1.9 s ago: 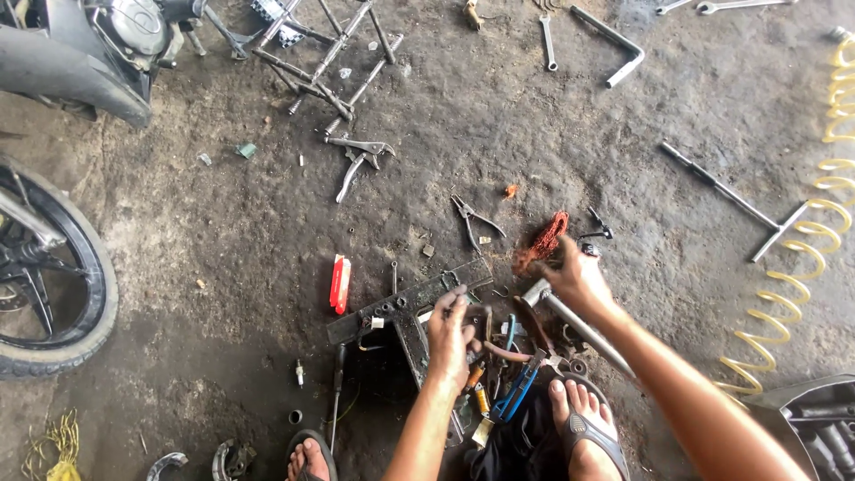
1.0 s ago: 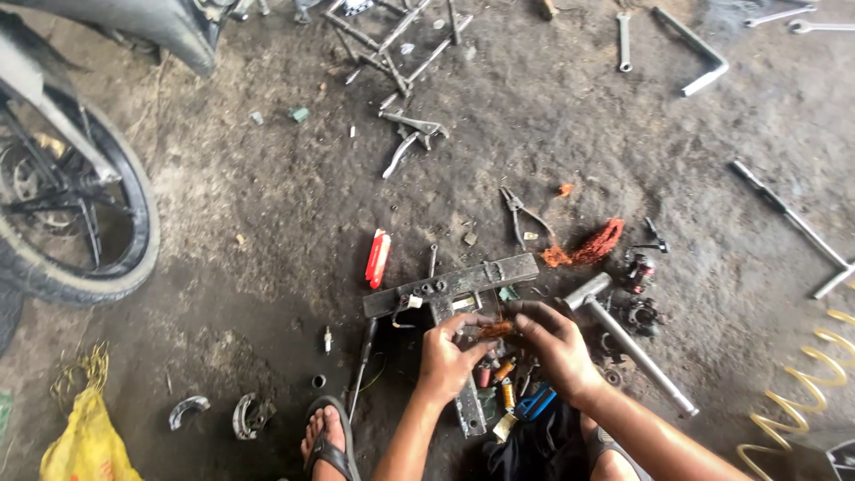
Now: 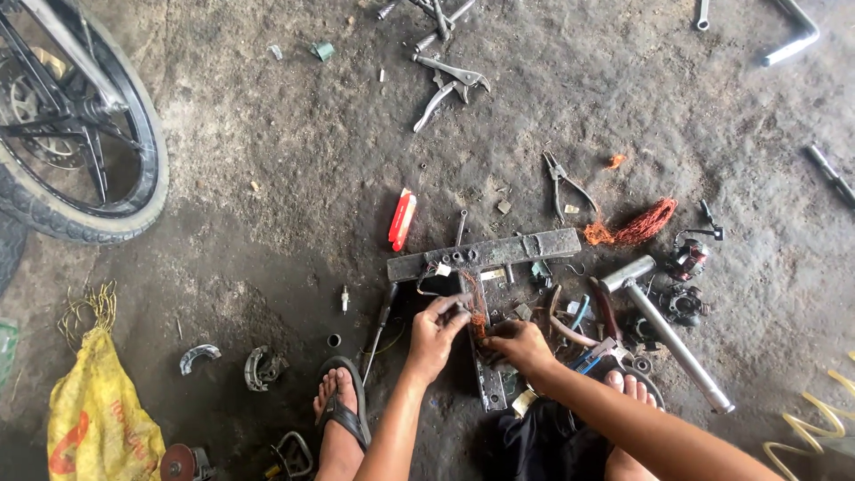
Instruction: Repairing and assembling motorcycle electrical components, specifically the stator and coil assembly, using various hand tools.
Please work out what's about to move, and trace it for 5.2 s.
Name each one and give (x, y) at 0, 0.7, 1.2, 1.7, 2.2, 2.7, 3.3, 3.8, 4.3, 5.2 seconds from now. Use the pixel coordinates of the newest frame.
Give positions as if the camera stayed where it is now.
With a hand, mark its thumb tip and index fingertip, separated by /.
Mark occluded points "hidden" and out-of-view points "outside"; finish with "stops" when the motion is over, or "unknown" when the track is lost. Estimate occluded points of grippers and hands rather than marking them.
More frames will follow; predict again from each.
steel hammer with metal pipe handle: (665, 330) (665, 330) (665, 330) (665, 330) (665, 330) (665, 330) (655, 319) (646, 320) (551, 387) (546, 394)
left hand: (469, 316)/(471, 299) (478, 329)/(467, 326) (457, 308)/(446, 308) (475, 331)/(475, 315) (470, 338)/(473, 319) (473, 344)/(478, 329) (475, 350)/(482, 336) stops
right hand: (488, 340)/(487, 336) (488, 350)/(488, 333) (488, 343)/(497, 320) (480, 352)/(491, 334) (509, 361)/(504, 335) (514, 365)/(508, 349) (652, 322)/(673, 306) (647, 339)/(662, 339) (554, 408)/(566, 392) (554, 414)/(566, 401)

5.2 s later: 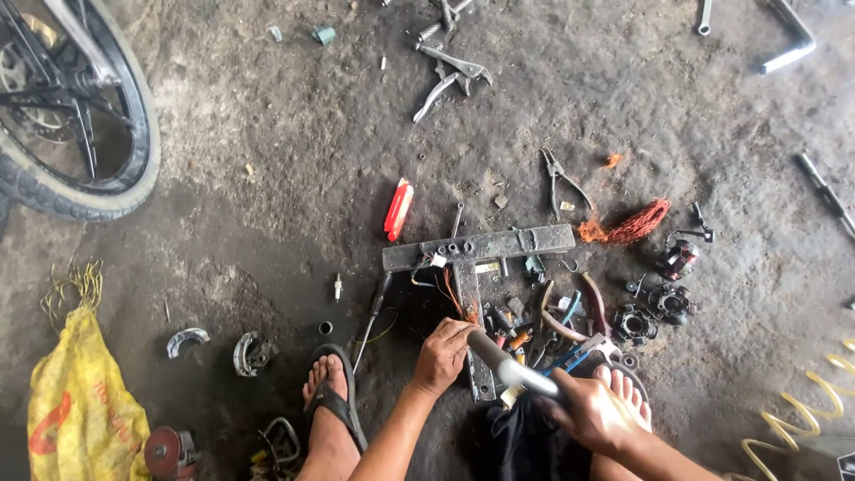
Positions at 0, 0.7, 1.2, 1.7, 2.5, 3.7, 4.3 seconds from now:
steel hammer with metal pipe handle: (540, 383) (545, 385) (559, 359) (557, 359) (537, 370) (531, 368) (530, 371)
right hand: (546, 404)/(558, 391) (552, 413)/(553, 388) (555, 382)/(566, 381) (555, 382)/(564, 376) (539, 390)/(552, 382) stops

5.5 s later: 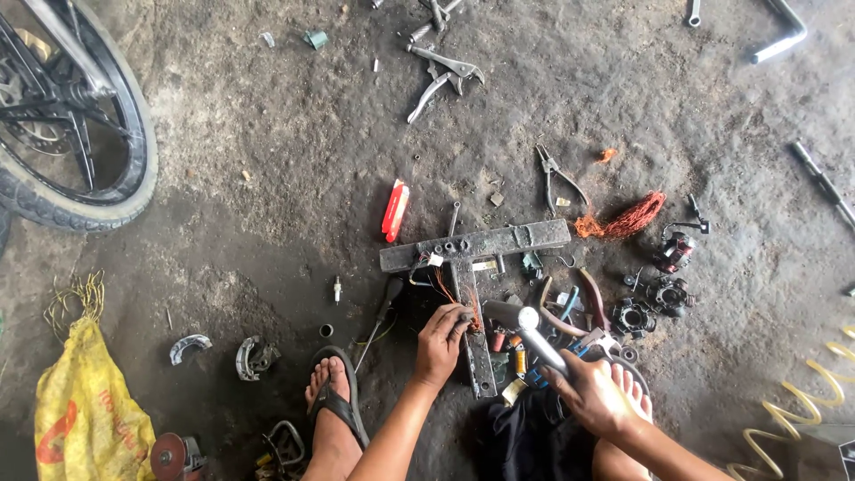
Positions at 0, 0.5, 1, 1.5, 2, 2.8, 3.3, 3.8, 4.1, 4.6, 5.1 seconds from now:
steel hammer with metal pipe handle: (548, 353) (532, 363) (524, 360) (535, 355) (530, 364) (527, 354) (549, 347) (541, 350) (521, 350) stops
right hand: (545, 370)/(556, 369) (535, 384)/(543, 373) (532, 383)/(546, 375) (542, 376)/(549, 367) (532, 386)/(542, 369) (535, 376)/(549, 368) (545, 365)/(555, 361) (542, 367)/(554, 364) (526, 371)/(541, 364) (524, 372)/(535, 356) (523, 368)/(540, 362)

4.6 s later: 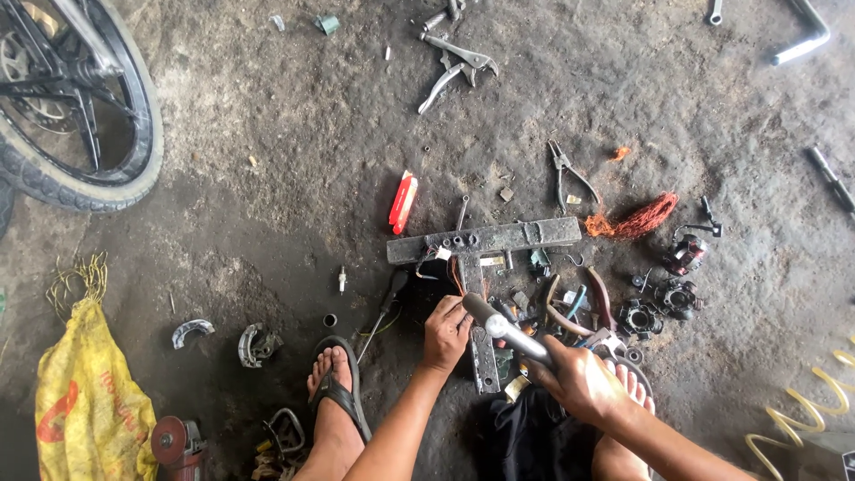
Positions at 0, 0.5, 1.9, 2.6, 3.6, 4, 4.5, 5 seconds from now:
steel hammer with metal pipe handle: (528, 346) (526, 341) (536, 346) (534, 347) (541, 342) (548, 346) (543, 349) (660, 345)
right hand: (530, 368)/(541, 352) (529, 363)/(545, 358) (537, 364)/(550, 355) (540, 368)/(556, 363) (545, 365)/(555, 357) (547, 364)/(558, 357) (541, 365)/(551, 356) (657, 369)/(681, 369)

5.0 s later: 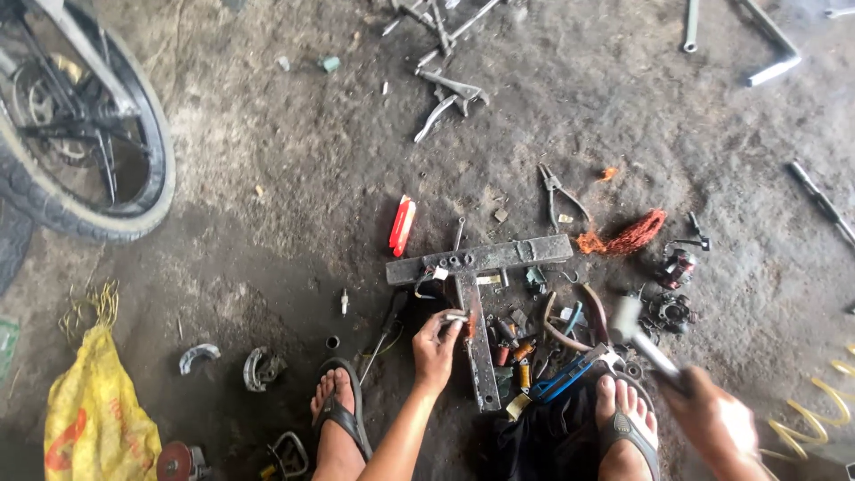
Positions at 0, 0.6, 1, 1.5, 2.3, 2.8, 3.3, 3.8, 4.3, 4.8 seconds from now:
steel hammer with metal pipe handle: (657, 358) (698, 363) stops
small copper wire coil on metal core: (470, 325) (512, 322) hidden hidden (492, 321) (480, 336) (478, 351) (469, 351) stops
left hand: (459, 322)/(460, 314) (506, 324)/(498, 311) (485, 293)/(491, 282) (506, 355)/(497, 349) (492, 343)/(474, 327) (475, 358)/(460, 352) (464, 360)/(463, 349) (465, 374)/(456, 357) (464, 373)/(457, 361) (456, 361)/(459, 359)
right hand: (656, 383)/(680, 382) (590, 347)/(594, 322) (547, 309)/(550, 292) (536, 302)/(532, 298) (495, 339)/(482, 326) (482, 358)/(476, 345) (487, 362)/(472, 347) (475, 370)/(466, 353) (469, 377)/(460, 348) (482, 370)/(473, 354)

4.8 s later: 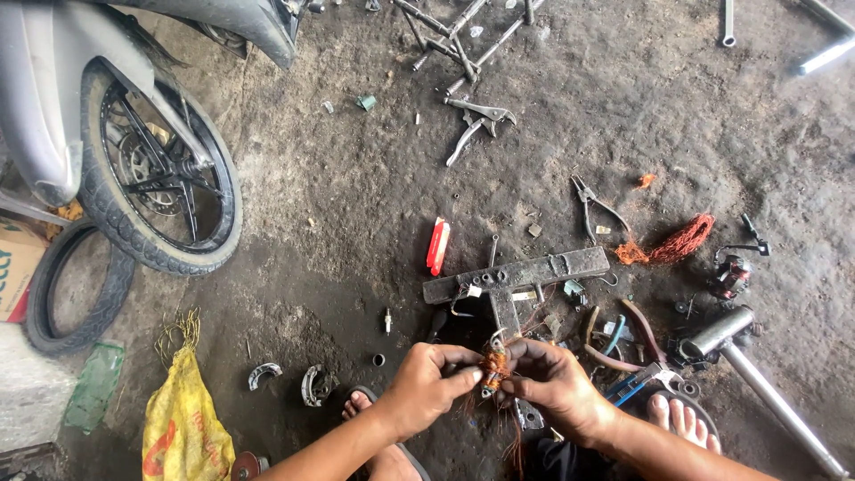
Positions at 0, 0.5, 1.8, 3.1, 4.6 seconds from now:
left hand: (479, 374)/(485, 372) (489, 383)/(486, 365) (490, 371)/(492, 371) (493, 377)/(489, 357) (491, 355)/(489, 362)
right hand: (507, 384)/(499, 368) (503, 379)/(499, 361) (519, 377)/(504, 363) (517, 361)/(507, 338) (509, 379)/(495, 355)

